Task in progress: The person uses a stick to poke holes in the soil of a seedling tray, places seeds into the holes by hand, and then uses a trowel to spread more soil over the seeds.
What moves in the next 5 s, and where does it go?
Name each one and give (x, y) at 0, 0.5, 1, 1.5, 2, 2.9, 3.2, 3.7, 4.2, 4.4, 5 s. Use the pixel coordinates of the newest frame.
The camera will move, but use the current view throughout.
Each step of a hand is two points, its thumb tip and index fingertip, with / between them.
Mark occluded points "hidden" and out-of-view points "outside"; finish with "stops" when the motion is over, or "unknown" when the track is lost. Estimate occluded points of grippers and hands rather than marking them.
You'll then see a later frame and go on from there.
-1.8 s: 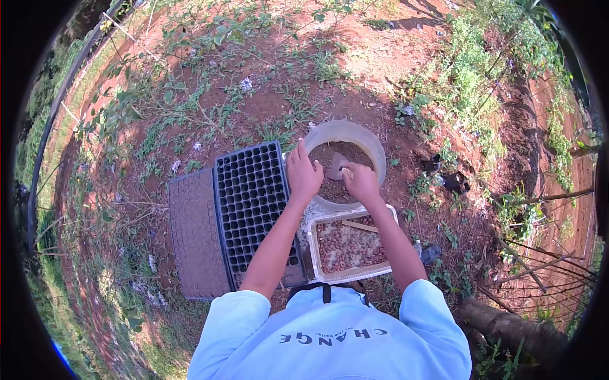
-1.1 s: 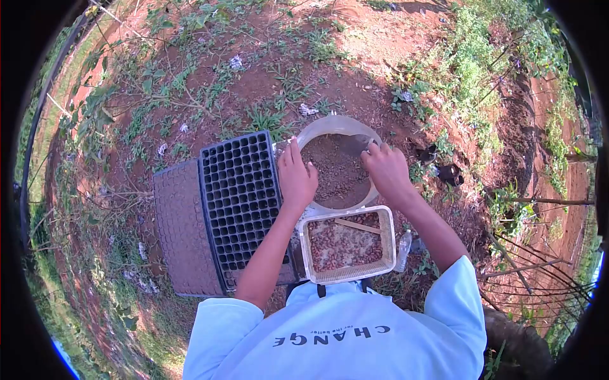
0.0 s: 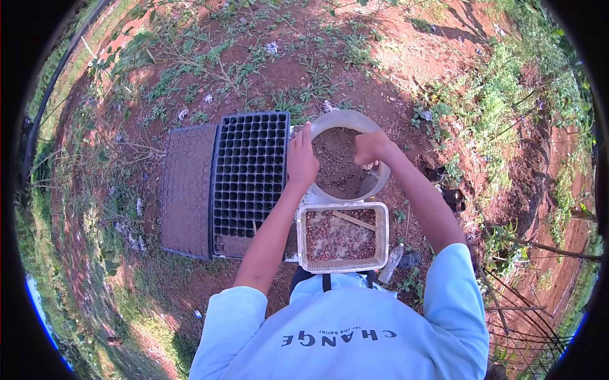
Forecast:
metal hand trowel: (368, 169) (368, 174) (360, 182) (350, 159) (371, 159) (356, 166) (358, 163) (361, 156) (377, 146) (371, 151) (354, 164)
right hand: (364, 163)/(368, 159) (366, 165)/(374, 163) (363, 166)/(369, 168) (367, 149)/(367, 154) (385, 164)/(383, 157) (367, 167)/(372, 167) (361, 167)/(367, 163) (369, 171)/(369, 166) (377, 162)/(376, 162) (371, 164)/(371, 164) (368, 170)/(366, 160)

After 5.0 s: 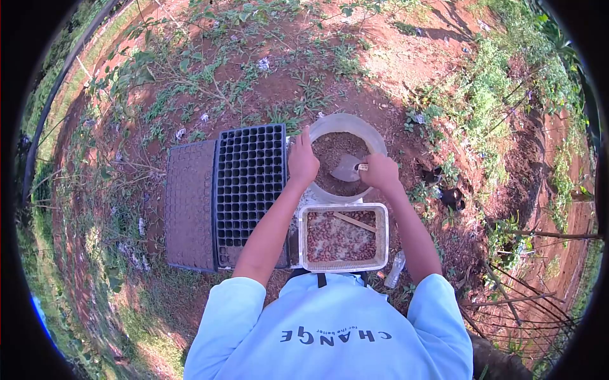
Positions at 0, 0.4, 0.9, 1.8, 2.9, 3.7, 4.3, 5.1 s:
metal hand trowel: (349, 168) (359, 163) (350, 148) (341, 159) (344, 163) (359, 167) (344, 161) (348, 166)
right hand: (363, 172)/(361, 163) (370, 161)/(369, 161) (365, 157)/(365, 149) (347, 164)/(350, 160) (359, 177)/(365, 170) (366, 181)/(368, 174) (351, 168)/(354, 162) (363, 180)/(370, 170)

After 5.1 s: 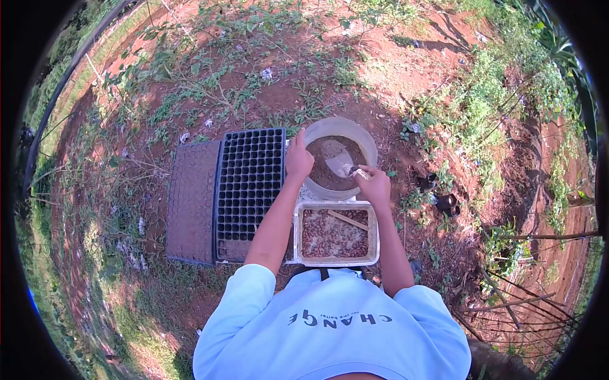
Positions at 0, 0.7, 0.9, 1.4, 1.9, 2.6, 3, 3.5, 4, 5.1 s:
metal hand trowel: (342, 162) (340, 171) (327, 181) (257, 232) (231, 261) (229, 263) (226, 261) (225, 263) hidden hidden
left hand: (305, 151)/(300, 129) (278, 199)/(276, 188) (264, 210)/(262, 201) (213, 241)/(212, 234) (219, 261)/(217, 248) stops
right hand: (355, 175)/(362, 167) (357, 189)/(362, 177) (346, 199)/(351, 185) (272, 251)/(277, 239) (241, 278)/(245, 269) (237, 280)/(242, 271) stops

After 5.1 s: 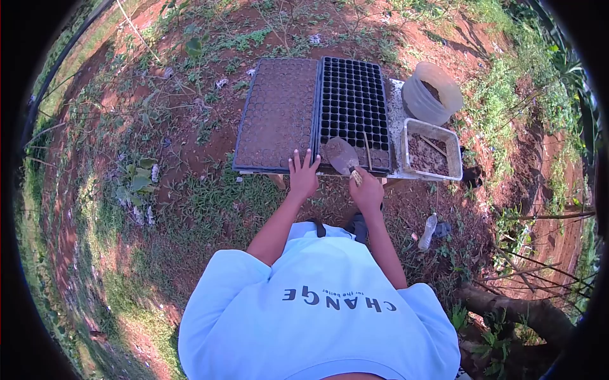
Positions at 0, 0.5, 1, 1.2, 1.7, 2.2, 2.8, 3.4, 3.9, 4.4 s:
metal hand trowel: hidden (347, 158) (346, 158) (347, 156) (348, 159) (336, 152) (351, 145) (353, 152) (343, 164) (332, 154)

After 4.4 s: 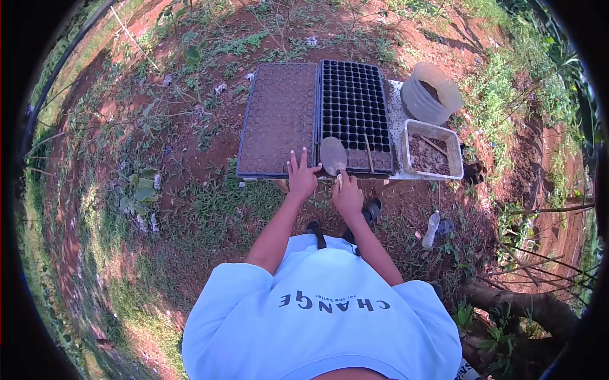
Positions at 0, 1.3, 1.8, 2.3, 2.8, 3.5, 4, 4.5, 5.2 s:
metal hand trowel: (334, 159) (366, 147) (417, 129) (457, 101) (431, 99) (432, 100) (441, 100) stops
left hand: (312, 175)/(320, 168) (321, 158)/(325, 143) (377, 132)/(382, 124) (422, 95)/(425, 89) (421, 92)/(418, 84) (421, 94)/(418, 87) (410, 104)/(409, 91) (357, 142)/(362, 136) (333, 167)/(340, 154)
right hand: (339, 183)/(346, 171) (385, 163)/(388, 161) (437, 149)/(438, 149) (477, 116)/(477, 117) (437, 92)/(442, 95) (434, 95)/(437, 99) (438, 108)/(444, 102) (382, 148)/(385, 138) (349, 165)/(350, 156)

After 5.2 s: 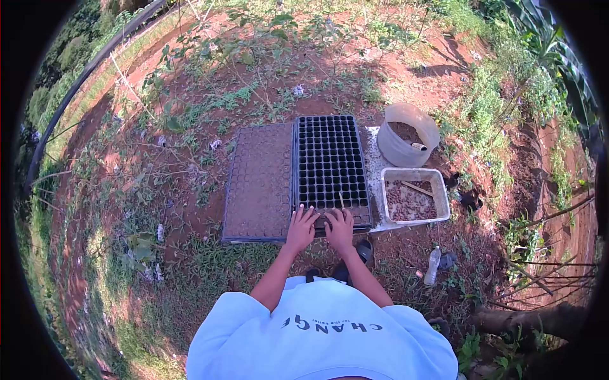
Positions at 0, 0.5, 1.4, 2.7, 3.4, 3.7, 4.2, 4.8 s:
thin wooden stick: (342, 202) (342, 204) (321, 209) (347, 200) (337, 202) (331, 213) (326, 215) (330, 221)
left hand: (311, 227)/(318, 214) (311, 227)/(316, 214) (307, 214)/(307, 201) (326, 202)/(326, 198) (308, 211)/(306, 200) (306, 219)/(306, 207) (302, 223)/(302, 210) (304, 224)/(302, 210)
right hand: (327, 224)/(327, 215) (340, 222)/(336, 211) (329, 216)/(330, 202) (334, 200)/(330, 197) (326, 202)/(324, 199) (322, 213)/(321, 208) (319, 216)/(318, 211) (322, 219)/(321, 214)

